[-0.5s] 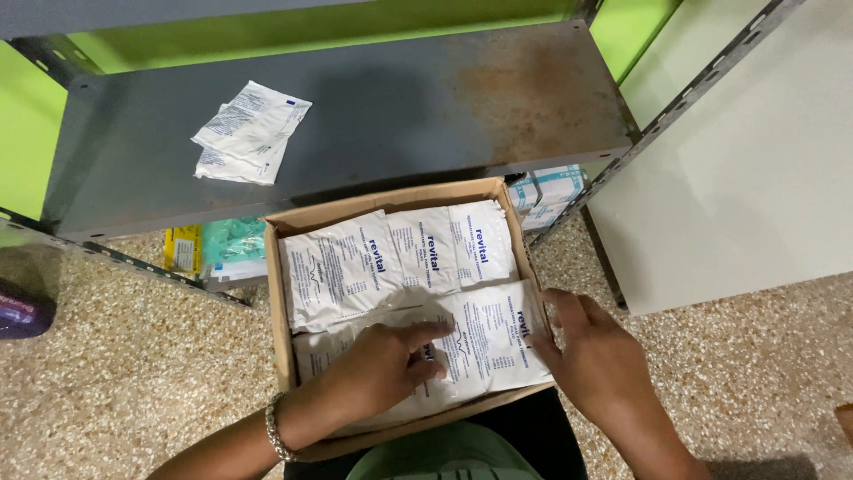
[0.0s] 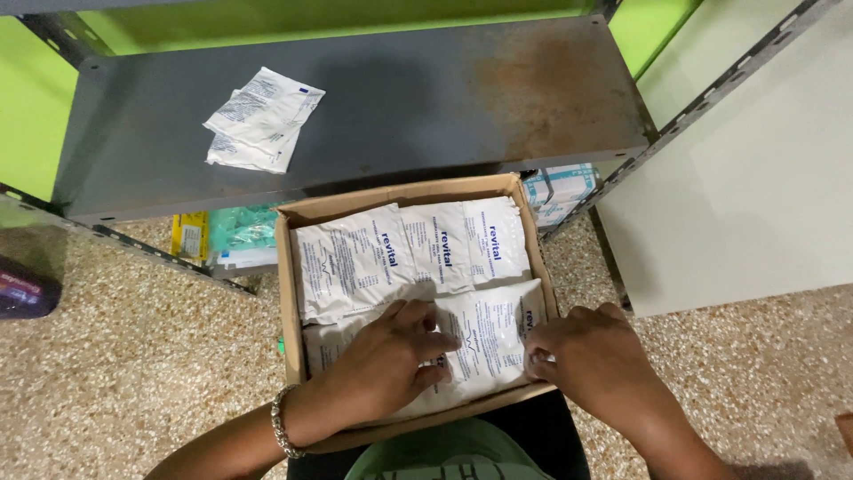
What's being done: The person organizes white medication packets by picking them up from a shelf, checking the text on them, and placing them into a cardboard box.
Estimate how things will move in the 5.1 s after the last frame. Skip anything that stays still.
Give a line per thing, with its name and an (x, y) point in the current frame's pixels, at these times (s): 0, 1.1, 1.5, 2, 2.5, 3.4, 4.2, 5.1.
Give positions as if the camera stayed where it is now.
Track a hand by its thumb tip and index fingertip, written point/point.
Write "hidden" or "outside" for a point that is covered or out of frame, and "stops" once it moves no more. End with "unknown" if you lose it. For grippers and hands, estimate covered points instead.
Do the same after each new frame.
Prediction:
white Revital packet: (264, 109) (259, 109) (297, 118) (367, 242) (367, 363) (377, 361) (371, 370) (371, 370)
white Revital packet: (251, 151) (251, 151) (251, 151) (251, 151) (251, 151) (251, 151) (251, 151) (249, 126)
left hand: (445, 378)/(456, 347) (253, 135)/(255, 133) (221, 95)/(247, 108) (315, 227)/(296, 174) (310, 343)/(305, 323) (416, 408)/(430, 378) (404, 292)/(399, 225) (270, 180)/(271, 152)
right hand: (536, 370)/(544, 367) (410, 213)/(412, 210) (424, 206)/(422, 200) (412, 227)/(427, 157) (403, 342)/(385, 319) (410, 249)/(406, 233) (458, 217)/(460, 197) (458, 177)/(452, 167)

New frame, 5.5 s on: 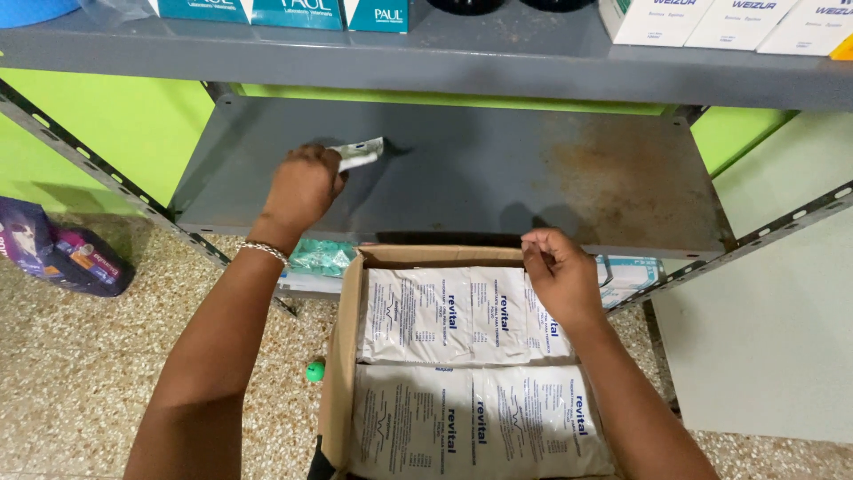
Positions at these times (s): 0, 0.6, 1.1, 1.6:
white Revital packet: (355, 153) (474, 247) (519, 314) (560, 315)
left hand: (337, 178)/(332, 164) (420, 240)/(431, 231) (460, 310)/(436, 240) (510, 308)/(523, 295)
right hand: (533, 251)/(526, 242) (520, 260)/(517, 253) (575, 297)/(593, 276) (606, 312)/(622, 301)

